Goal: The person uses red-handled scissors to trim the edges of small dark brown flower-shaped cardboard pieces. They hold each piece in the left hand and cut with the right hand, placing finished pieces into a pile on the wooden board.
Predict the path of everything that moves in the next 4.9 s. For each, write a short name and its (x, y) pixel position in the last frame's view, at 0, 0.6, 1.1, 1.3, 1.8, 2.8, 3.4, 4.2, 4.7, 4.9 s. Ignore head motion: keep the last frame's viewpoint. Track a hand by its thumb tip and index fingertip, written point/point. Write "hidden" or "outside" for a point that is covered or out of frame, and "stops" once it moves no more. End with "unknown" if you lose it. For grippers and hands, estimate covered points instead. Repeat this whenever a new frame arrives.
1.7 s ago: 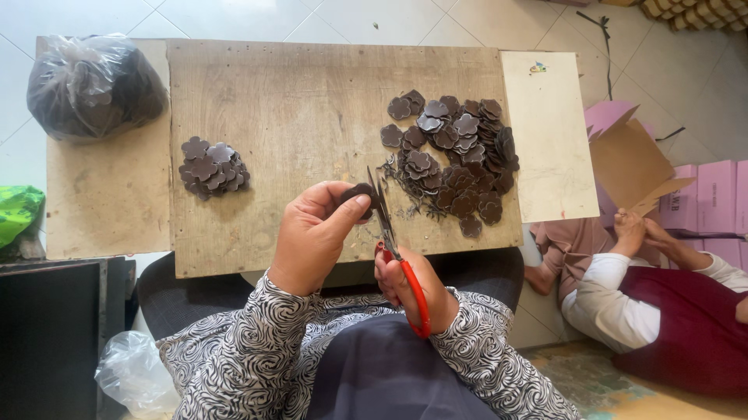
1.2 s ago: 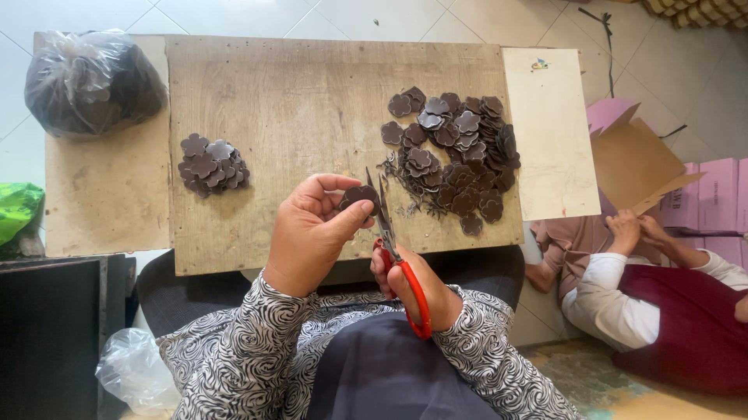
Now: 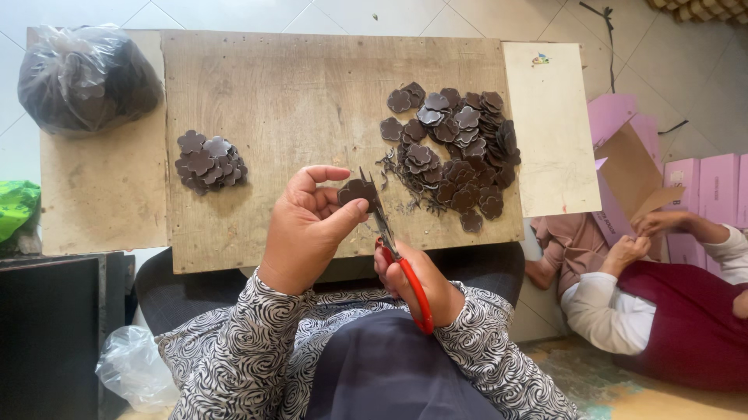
dark brown flower-shaped cardboard piece: (358, 196) (359, 201) (358, 199) (358, 198) (361, 204) (366, 211) (377, 216) (385, 218) (387, 212) (385, 210)
left hand: (362, 205)/(348, 174) (364, 211)/(347, 184) (363, 208)/(344, 180) (362, 207)/(344, 179) (366, 211)/(347, 187) (370, 217)/(366, 214) (379, 223)/(378, 220) (383, 221)/(382, 220) (388, 217)/(383, 218) (386, 215)/(383, 214)
right hand: (392, 267)/(382, 272) (388, 270)/(378, 273) (392, 265)/(382, 276) (391, 266)/(381, 275) (392, 275)/(380, 275) (397, 274)/(379, 276) (411, 276)/(374, 273) (405, 268)/(379, 268) (400, 258)/(382, 263) (400, 257)/(383, 264)

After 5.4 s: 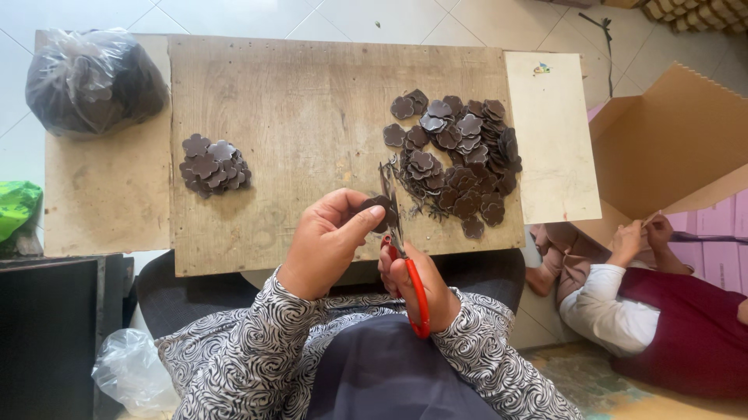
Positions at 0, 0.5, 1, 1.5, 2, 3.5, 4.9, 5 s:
dark brown flower-shaped cardboard piece: (375, 212) (369, 209) (362, 214) (358, 215) (353, 213) (372, 197) (373, 204) (374, 203)
right hand: (401, 262)/(385, 268) (397, 261)/(385, 271) (397, 269)/(370, 264) (395, 268)/(381, 278) (398, 266)/(387, 283) (401, 260)/(385, 268) stops

